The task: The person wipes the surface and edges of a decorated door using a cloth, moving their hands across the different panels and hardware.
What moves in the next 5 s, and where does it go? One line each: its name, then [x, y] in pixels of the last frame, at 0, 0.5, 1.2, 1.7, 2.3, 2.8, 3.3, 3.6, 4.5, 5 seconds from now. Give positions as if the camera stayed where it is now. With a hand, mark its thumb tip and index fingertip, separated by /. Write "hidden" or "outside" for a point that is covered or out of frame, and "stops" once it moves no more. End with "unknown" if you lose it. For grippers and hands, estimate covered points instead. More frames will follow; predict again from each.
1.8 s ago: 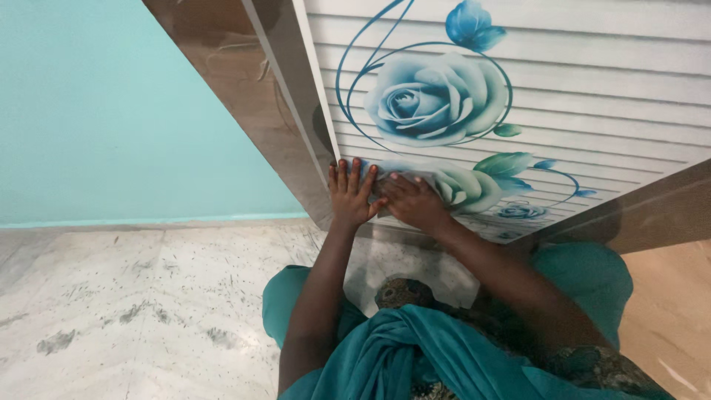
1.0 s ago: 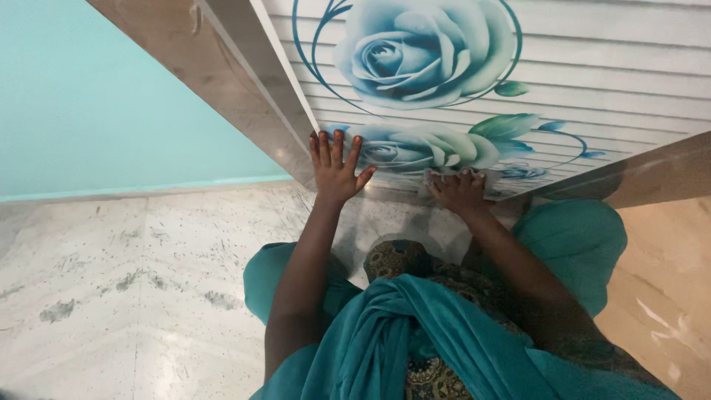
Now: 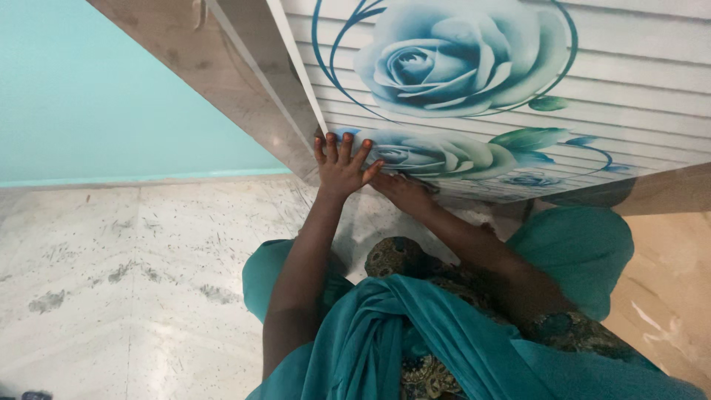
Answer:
gray cleaning cloth: [407, 181] [451, 173] [457, 194] [422, 191] [391, 171] [464, 155] [401, 155] [372, 134] [478, 81] outside
left hand: [382, 160]/[369, 139] [382, 158]/[367, 134] [381, 157]/[365, 137] [381, 160]/[367, 140] [376, 165]/[368, 138] [375, 164]/[366, 135] [374, 165]/[363, 135] [372, 170]/[358, 141] [401, 169]/[390, 131] [405, 160]/[390, 126]
right hand: [385, 184]/[367, 174] [422, 170]/[423, 153] [443, 206]/[436, 193] [426, 196]/[405, 189] [372, 180]/[360, 165] [422, 162]/[430, 142] [382, 168]/[374, 149] [354, 160]/[339, 136] [417, 93]/[458, 50] [331, 36]/outside

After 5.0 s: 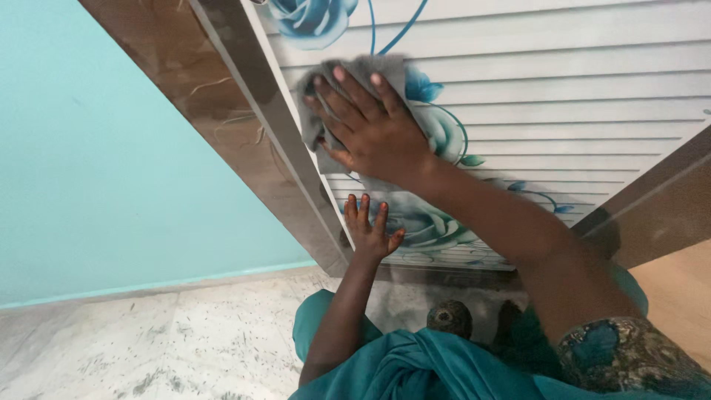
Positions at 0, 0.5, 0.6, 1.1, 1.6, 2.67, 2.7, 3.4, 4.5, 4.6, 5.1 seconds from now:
gray cleaning cloth: [353, 113] [455, 33] [494, 27] [665, 42] outside outside outside [583, 75] outside [646, 65] [603, 120]
left hand: [402, 229]/[385, 202] [424, 231]/[409, 200] [438, 228]/[424, 192] [566, 64]/outside [589, 0]/outside [510, 103]/[495, 44] [510, 106]/[496, 47] [481, 141]/[464, 92] [465, 181]/[453, 153] [465, 182]/[454, 154] [465, 193]/[451, 161]
right hand: [330, 144]/[316, 97] [384, 28]/outside [419, 18]/outside [622, 15]/outside outside outside outside [500, 109]/[543, 34] [613, 74]/outside [538, 92]/[636, 16] [520, 148]/[573, 91]

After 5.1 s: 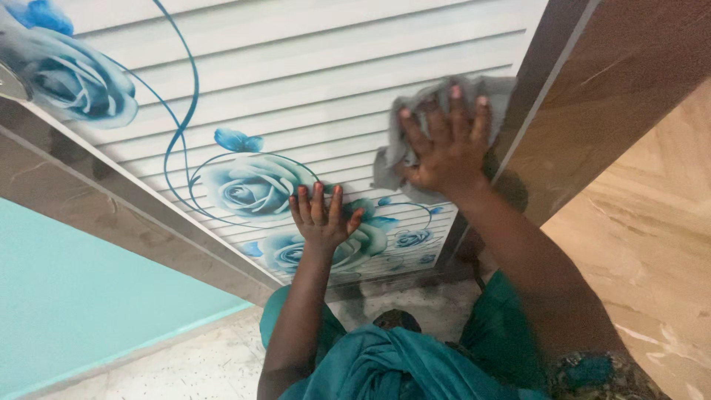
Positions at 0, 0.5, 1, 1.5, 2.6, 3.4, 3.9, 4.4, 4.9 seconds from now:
gray cleaning cloth: [442, 131] [496, 141] [499, 153] [493, 152] [405, 147] [513, 168] [507, 168] [491, 171] [459, 172]
left hand: [361, 210]/[338, 185] [370, 161]/[347, 124] [396, 121]/[376, 72] [392, 138]/[372, 97] [371, 204]/[357, 180] [374, 120]/[367, 80] [386, 121]/[368, 75] [390, 170]/[375, 139] [379, 208]/[374, 187]
right hand: [390, 164]/[409, 113] [444, 161]/[483, 115] [448, 169]/[489, 127] [446, 163]/[488, 126] [359, 178]/[367, 138] [469, 177]/[506, 146] [472, 176]/[513, 145] [449, 180]/[490, 149] [416, 195]/[440, 158]

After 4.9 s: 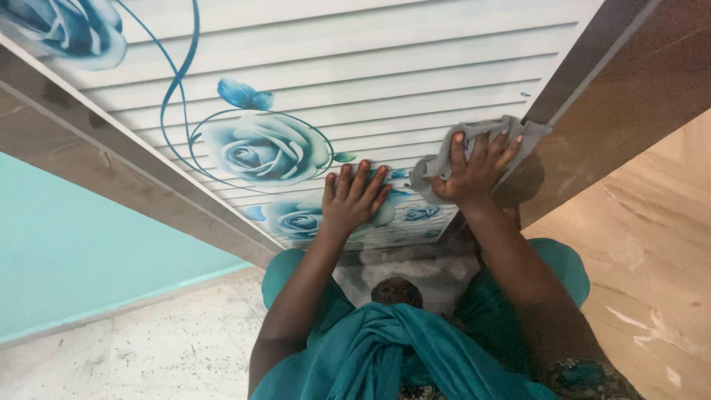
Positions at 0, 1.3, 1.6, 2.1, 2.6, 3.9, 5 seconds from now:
gray cleaning cloth: [478, 153] [450, 159] [423, 144] [516, 144] [490, 163] [411, 181] [492, 204]
left hand: [389, 186]/[385, 164] [369, 169]/[341, 145] [362, 183]/[343, 159] [368, 199]/[346, 185] [387, 166]/[373, 145] [371, 207]/[364, 187] [375, 202]/[363, 187]
right hand: [428, 176]/[458, 137] [393, 183]/[421, 148] [376, 170]/[387, 130] [467, 163]/[513, 123] [449, 179]/[481, 148] [376, 199]/[376, 168] [461, 202]/[504, 181]

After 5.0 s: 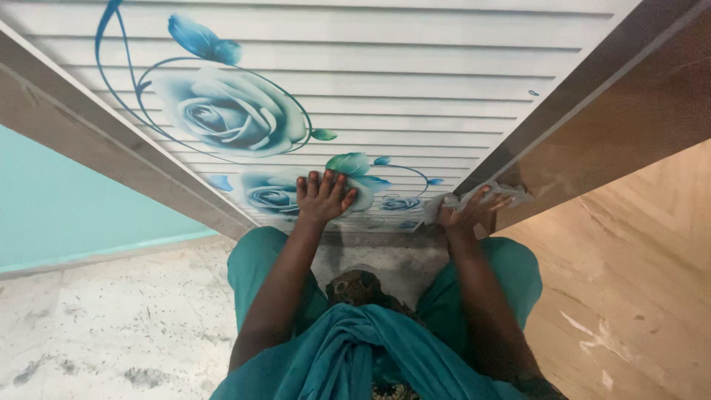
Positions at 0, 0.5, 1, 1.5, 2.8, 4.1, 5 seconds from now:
gray cleaning cloth: [473, 204] [426, 194] [388, 198] [453, 205] [384, 206] [452, 222] [377, 224]
left hand: [354, 190]/[342, 172] [353, 186]/[340, 168] [348, 189]/[336, 170] [348, 185]/[335, 166] [345, 203]/[343, 188] stops
right hand: [442, 199]/[488, 183] [386, 205]/[410, 180] [354, 210]/[357, 191] [415, 210]/[429, 189] [357, 216]/[368, 195] [424, 225]/[428, 220] [358, 230]/[346, 222]

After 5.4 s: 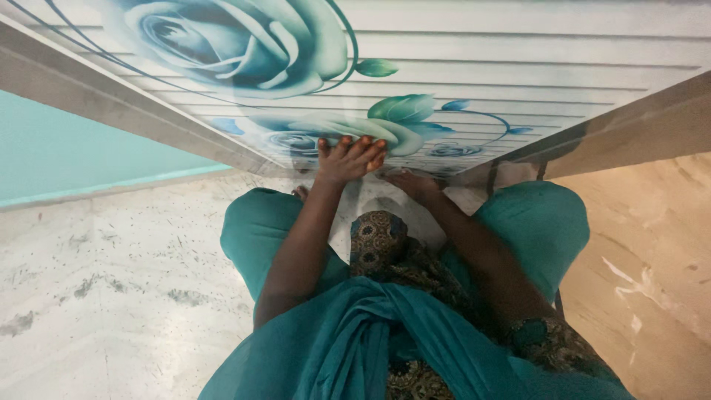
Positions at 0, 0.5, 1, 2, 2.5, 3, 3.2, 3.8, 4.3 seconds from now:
gray cleaning cloth: [409, 173] [470, 180] [438, 179] [394, 174] [434, 172] [437, 161] [439, 156] [417, 139] [418, 114]
left hand: [383, 152]/[383, 137] [382, 152]/[383, 138] [382, 152]/[382, 138] [384, 153]/[384, 139] [381, 151]/[382, 138] [382, 151]/[383, 137] [384, 157]/[385, 137] stops
right hand: [387, 173]/[383, 159] [445, 191]/[439, 176] [425, 188]/[413, 175] [389, 180]/[379, 170] [420, 182]/[422, 166] [405, 180]/[421, 149] [402, 163]/[415, 150] [380, 147]/[385, 133] [377, 126]/[384, 95]

